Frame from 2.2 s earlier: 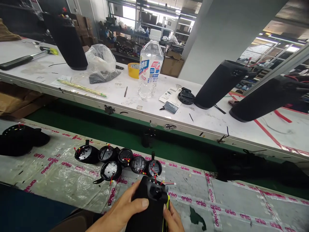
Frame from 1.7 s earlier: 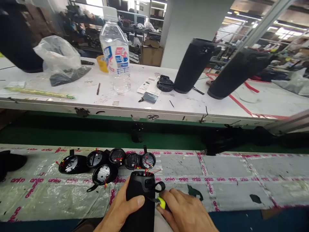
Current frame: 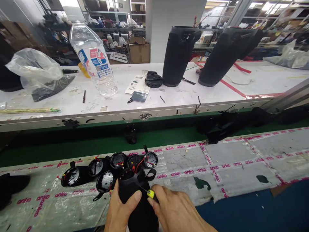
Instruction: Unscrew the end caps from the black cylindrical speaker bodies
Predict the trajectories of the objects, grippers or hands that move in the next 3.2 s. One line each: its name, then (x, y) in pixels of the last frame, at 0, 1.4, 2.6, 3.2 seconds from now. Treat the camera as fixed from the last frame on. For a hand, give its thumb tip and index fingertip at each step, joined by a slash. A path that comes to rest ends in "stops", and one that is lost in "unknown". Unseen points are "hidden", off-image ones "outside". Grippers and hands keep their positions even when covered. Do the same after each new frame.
yellow and black hand tool: (152, 195) (149, 198) (140, 197) (141, 197)
black cylindrical speaker body: (138, 201) (132, 202) (126, 198) (126, 199)
left hand: (140, 188)/(133, 174) (129, 187)/(126, 174) (130, 186)/(119, 177) (131, 187)/(114, 176)
right hand: (154, 199)/(154, 198) (149, 199)/(150, 198) (143, 198)/(143, 195) (146, 197)/(146, 194)

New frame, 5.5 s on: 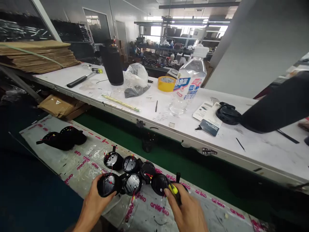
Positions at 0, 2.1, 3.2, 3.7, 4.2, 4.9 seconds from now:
yellow and black hand tool: (174, 191) hidden outside outside outside outside
black cylindrical speaker body: (109, 186) (125, 186) stops
black cylindrical speaker body: (148, 142) (161, 223) (159, 227) (156, 229) (156, 226) outside
left hand: (114, 187)/(103, 174) outside/(180, 201) outside/(177, 201) outside/(175, 203) outside/(177, 204) outside/(191, 222)

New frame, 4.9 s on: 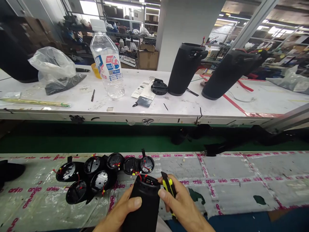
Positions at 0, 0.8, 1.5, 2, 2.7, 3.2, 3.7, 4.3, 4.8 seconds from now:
yellow and black hand tool: (168, 189) (158, 202) (160, 208) (160, 206) (167, 198) (155, 202) (157, 202) (155, 204) (157, 199)
black cylindrical speaker body: (143, 205) (139, 206) (142, 208) (141, 209) (136, 206) (137, 206) (137, 207) (138, 208) (132, 206)
left hand: (139, 197)/(148, 182) (143, 203)/(138, 173) (148, 208)/(139, 175) (148, 206)/(138, 176) (140, 198)/(138, 175) (140, 200)/(137, 173) (143, 204)/(136, 172) (146, 205)/(137, 174) (132, 190)/(133, 171)
right hand: (161, 186)/(158, 181) (161, 202)/(159, 201) (167, 209)/(164, 209) (170, 211)/(166, 210) (162, 198)/(160, 198) (155, 205)/(157, 203) (158, 206)/(159, 206) (163, 209)/(159, 207) (156, 202)/(155, 200)

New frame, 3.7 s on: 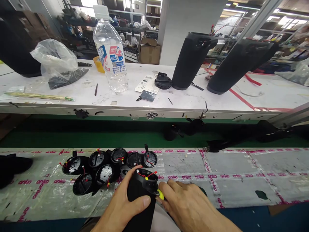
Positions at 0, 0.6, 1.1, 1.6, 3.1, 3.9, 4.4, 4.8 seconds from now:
yellow and black hand tool: (161, 195) (159, 196) (161, 191) (155, 193) (165, 186) (151, 191) (148, 190) (165, 190)
black cylindrical speaker body: (142, 198) (144, 199) (138, 196) (137, 197) (141, 195) (136, 191) (135, 191) (138, 194)
left hand: (148, 195)/(140, 166) (151, 197)/(141, 168) (137, 182)/(136, 165) (142, 187)/(136, 166) (137, 183)/(141, 164) (142, 181)/(129, 162) (142, 183)/(128, 163) (130, 172)/(132, 164)
right hand: (162, 198)/(163, 198) (167, 201)/(164, 199) (161, 194)/(159, 192) (158, 196)/(159, 195) (164, 188)/(160, 187) (155, 197)/(152, 195) (151, 197)/(149, 197) (160, 191)/(160, 179)

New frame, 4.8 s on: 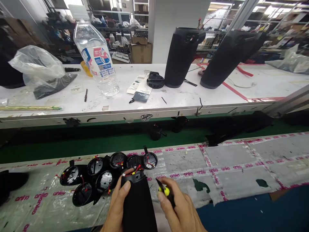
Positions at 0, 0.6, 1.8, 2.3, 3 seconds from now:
yellow and black hand tool: (167, 192) (166, 198) (175, 137) (194, 178) (175, 201)
black cylindrical speaker body: (138, 202) (147, 200) (124, 177) (140, 187) (140, 187)
black cylindrical speaker body: (155, 132) (155, 132) (155, 136) (169, 187) (161, 204)
left hand: (129, 178)/(132, 169) (143, 211)/(142, 180) (135, 174)/(133, 158) (164, 184)/(163, 163) (165, 201)/(155, 172)
right hand: (162, 194)/(160, 182) (158, 205)/(154, 191) (169, 139)/(170, 139) (188, 182)/(183, 170) (182, 203)/(179, 201)

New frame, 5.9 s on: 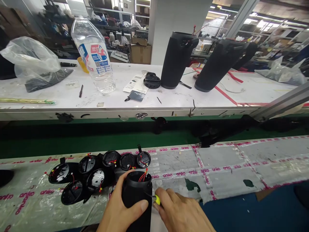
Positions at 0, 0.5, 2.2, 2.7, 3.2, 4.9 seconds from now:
yellow and black hand tool: (157, 200) (153, 199) (158, 168) (167, 152) (177, 137) hidden
black cylindrical speaker body: (138, 200) (134, 196) hidden hidden (106, 185) (106, 199)
black cylindrical speaker body: (159, 124) (159, 124) (159, 124) (157, 129) (154, 134) (136, 203)
left hand: (145, 197)/(135, 171) (141, 191)/(126, 171) unknown
right hand: (156, 200)/(158, 197) (153, 198)/(157, 201) (154, 167)/(154, 172) (148, 128)/(148, 126) (169, 139)/(172, 140) unknown

